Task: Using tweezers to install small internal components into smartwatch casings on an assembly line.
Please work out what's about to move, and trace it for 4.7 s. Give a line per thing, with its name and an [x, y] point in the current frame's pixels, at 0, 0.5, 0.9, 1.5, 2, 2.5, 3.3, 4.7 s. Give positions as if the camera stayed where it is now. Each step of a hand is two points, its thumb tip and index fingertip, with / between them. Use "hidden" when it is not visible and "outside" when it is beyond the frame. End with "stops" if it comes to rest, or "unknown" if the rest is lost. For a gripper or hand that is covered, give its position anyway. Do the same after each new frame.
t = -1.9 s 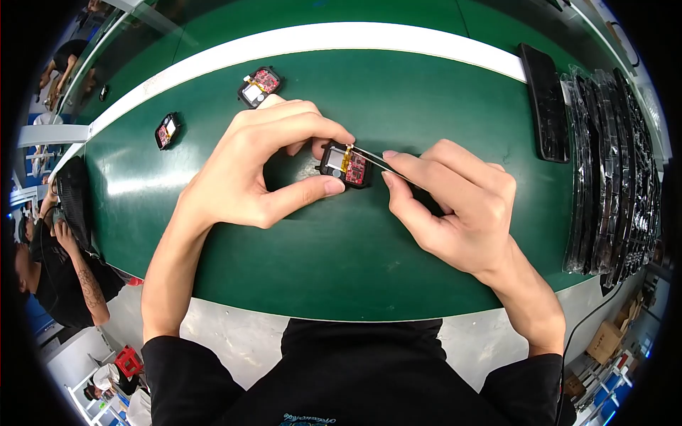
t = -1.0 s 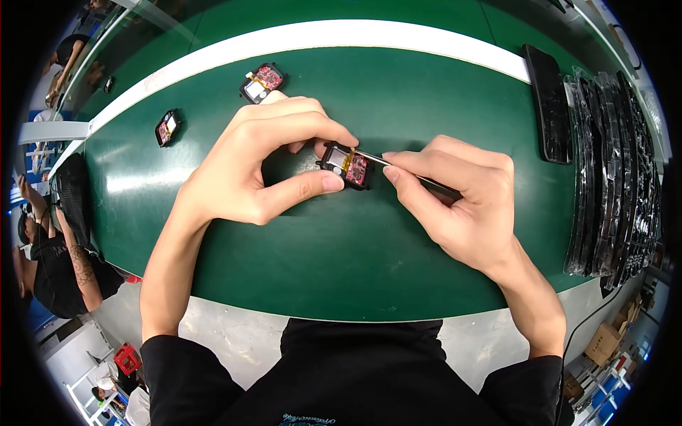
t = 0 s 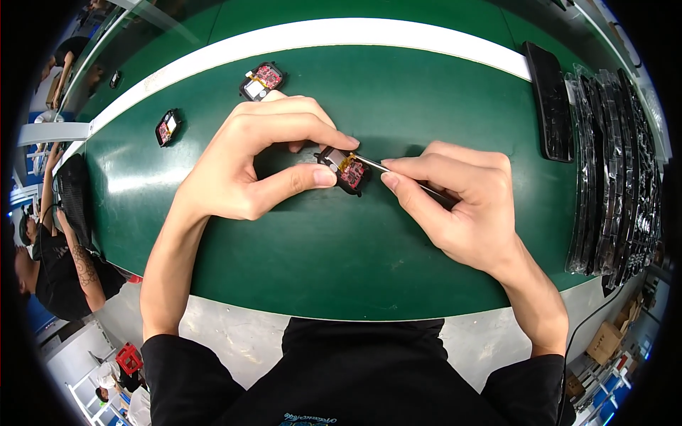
metal tweezers: [403, 177] [401, 181] [402, 181] [414, 169] [406, 175] [404, 174] [406, 175] [389, 163]
black smartwatch casing with red board: [343, 169] [343, 172] [343, 172] [344, 166] [346, 167] [345, 168] [347, 169] [357, 163]
left hand: [323, 188]/[346, 146] [322, 193]/[343, 156] [323, 192]/[344, 155] [321, 191]/[343, 144] [324, 190]/[346, 145] [326, 192]/[348, 145] [327, 191]/[348, 152] [335, 195]/[362, 125]
right hand: [398, 177]/[395, 169] [395, 182]/[391, 177] [398, 181]/[395, 176] [407, 172]/[406, 157] [399, 176]/[394, 159] [399, 174]/[393, 161] [397, 177]/[391, 164] [367, 192]/[372, 140]

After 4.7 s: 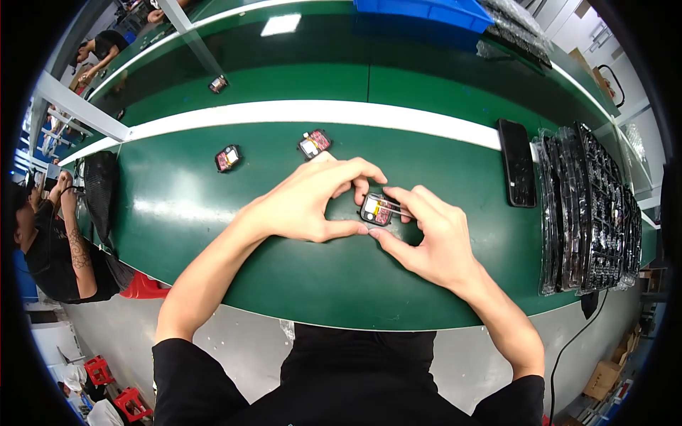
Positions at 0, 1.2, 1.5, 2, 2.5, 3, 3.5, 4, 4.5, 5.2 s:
metal tweezers: [399, 211] [630, 197] [586, 190] [414, 183] [412, 210] [412, 209] [404, 206] [410, 210] [411, 215] [410, 218]
black smartwatch casing with red board: [218, 84] [350, 181] [392, 215] [379, 201] [376, 196] [378, 196] [379, 193] [375, 197] [372, 201] [372, 207]
left hand: [357, 233]/[383, 183] [241, 81]/[241, 63] [379, 218]/[391, 188] [364, 222]/[374, 182] [359, 226]/[372, 188] [360, 225]/[373, 187] [363, 222]/[372, 185] [358, 222]/[368, 190] [356, 227]/[368, 194] [357, 232]/[367, 201]
right hand: [381, 231]/[388, 194] [627, 190]/[624, 192] [586, 201]/[577, 177] [409, 189]/[404, 180] [407, 212]/[404, 205] [405, 210]/[401, 201] [405, 210]/[402, 195] [406, 211]/[402, 201] [406, 216]/[402, 206] [404, 218]/[402, 210]

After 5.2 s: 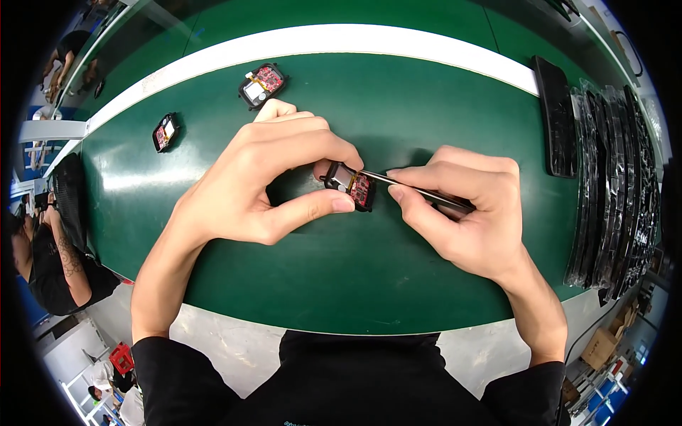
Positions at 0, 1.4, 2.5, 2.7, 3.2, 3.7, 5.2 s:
metal tweezers: [413, 190] [424, 163] [415, 177] [414, 179] [424, 153] [395, 168] hidden
black smartwatch casing with red board: [351, 186] [353, 181] [363, 167] [363, 168] [361, 172] [361, 171] hidden
black smartwatch casing with red board: [262, 85] [262, 85] [262, 85] [262, 85] [262, 85] [262, 85] [288, 108]
left hand: [338, 212]/[350, 166] [335, 208]/[361, 157] [359, 195]/[370, 146] [358, 194]/[371, 147] [355, 198]/[365, 155] [350, 207]/[365, 133] [282, 135]/[285, 74]
right hand: [406, 189]/[402, 178] [418, 168]/[416, 149] [403, 175]/[397, 159] [403, 179]/[395, 163] [415, 159]/[417, 140] [369, 201]/[376, 148] unknown

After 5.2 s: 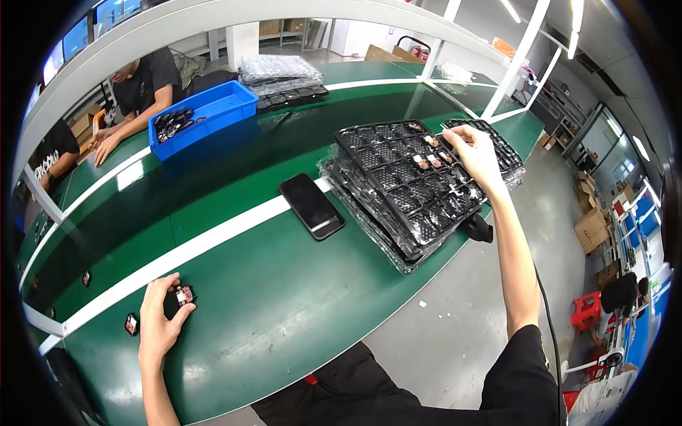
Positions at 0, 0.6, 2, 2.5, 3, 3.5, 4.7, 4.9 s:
metal tweezers: [450, 132] [237, 285] [237, 298] [233, 299] [234, 297] [236, 300] stops
black smartwatch casing with red board: [185, 295] [214, 310] [214, 310] [212, 308] [210, 311] [211, 315] stops
left hand: [191, 310]/[177, 279] [223, 326]/[213, 302] [222, 330]/[211, 298] [221, 324]/[208, 303] [216, 327]/[207, 302] [215, 330]/[210, 304] stops
right hand: [446, 134]/[448, 136] [233, 290]/[232, 291] [234, 300]/[235, 299] [238, 301]/[227, 293] [234, 302]/[225, 296] [235, 304]/[228, 299] [237, 306]/[229, 302] [236, 304]/[233, 302]

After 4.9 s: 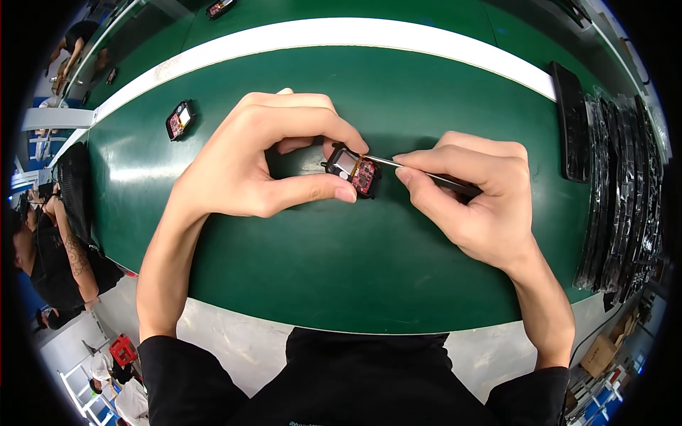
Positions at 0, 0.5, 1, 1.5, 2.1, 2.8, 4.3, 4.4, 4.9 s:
metal tweezers: [418, 173] [415, 171] [414, 175] [420, 177] [393, 177] [659, 213] [430, 158] [423, 167] [413, 164]
black smartwatch casing with red board: [353, 170] [352, 168] [348, 169] [351, 173] [360, 173] [654, 197] hidden hidden hidden
black smartwatch casing with red board: [221, 6] [221, 6] [221, 6] [221, 6] [221, 6] outside [325, 160] [336, 160] [353, 149]
left hand: [340, 200]/[353, 153] [339, 199]/[352, 152] [333, 196]/[352, 150] [334, 205]/[354, 153] [348, 209]/[347, 144] [290, 21]/outside [341, 183]/[354, 126] [341, 196]/[358, 137] [339, 192]/[356, 133]
right hand: [412, 173]/[408, 167] [411, 176]/[405, 169] [407, 176]/[398, 163] [413, 178]/[404, 166] [367, 201]/[376, 154] [647, 211]/[657, 200] [417, 159]/[406, 145] [417, 168]/[409, 160] [408, 168]/[402, 161]

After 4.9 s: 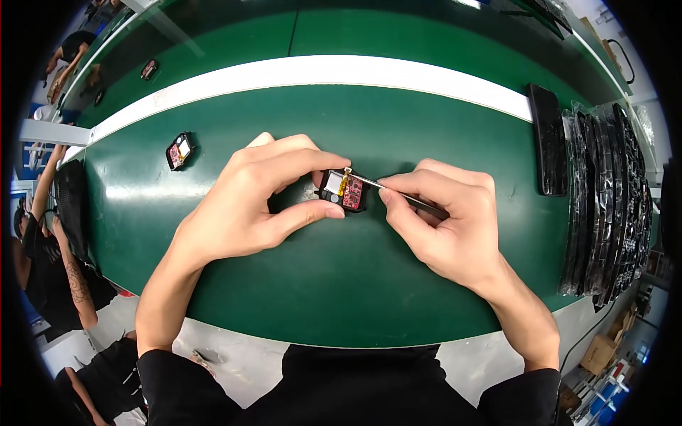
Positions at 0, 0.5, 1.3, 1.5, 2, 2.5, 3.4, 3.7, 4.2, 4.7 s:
metal tweezers: [396, 193] [387, 192] [389, 199] [392, 200] [389, 206] [389, 213] [372, 202] [447, 224] [654, 178] [662, 170]
black smartwatch casing with red board: [343, 191] [340, 188] [331, 197] [331, 198] [331, 205] [335, 208] [344, 224] [470, 260] [656, 181] hidden
black smartwatch casing with red board: [149, 69] [149, 69] [149, 69] [149, 69] [149, 69] [149, 69] [149, 69] [149, 69] [228, 118] [379, 219]
left hand: [330, 219]/[345, 166] [327, 216]/[337, 167] [315, 230]/[332, 173] [319, 230]/[333, 172] [317, 230]/[332, 184] [318, 232]/[331, 190] [335, 237]/[355, 164] [287, 137]/[290, 98] [225, 40]/[223, 22] [336, 197]/[375, 152]
right hand: [392, 197]/[387, 191] [392, 199]/[385, 178] [388, 200]/[383, 192] [388, 202]/[379, 189] [383, 206]/[381, 201] [388, 217]/[382, 210] [351, 228]/[358, 186] [424, 245]/[450, 194] [645, 175]/[648, 180] [660, 178]/[649, 171]

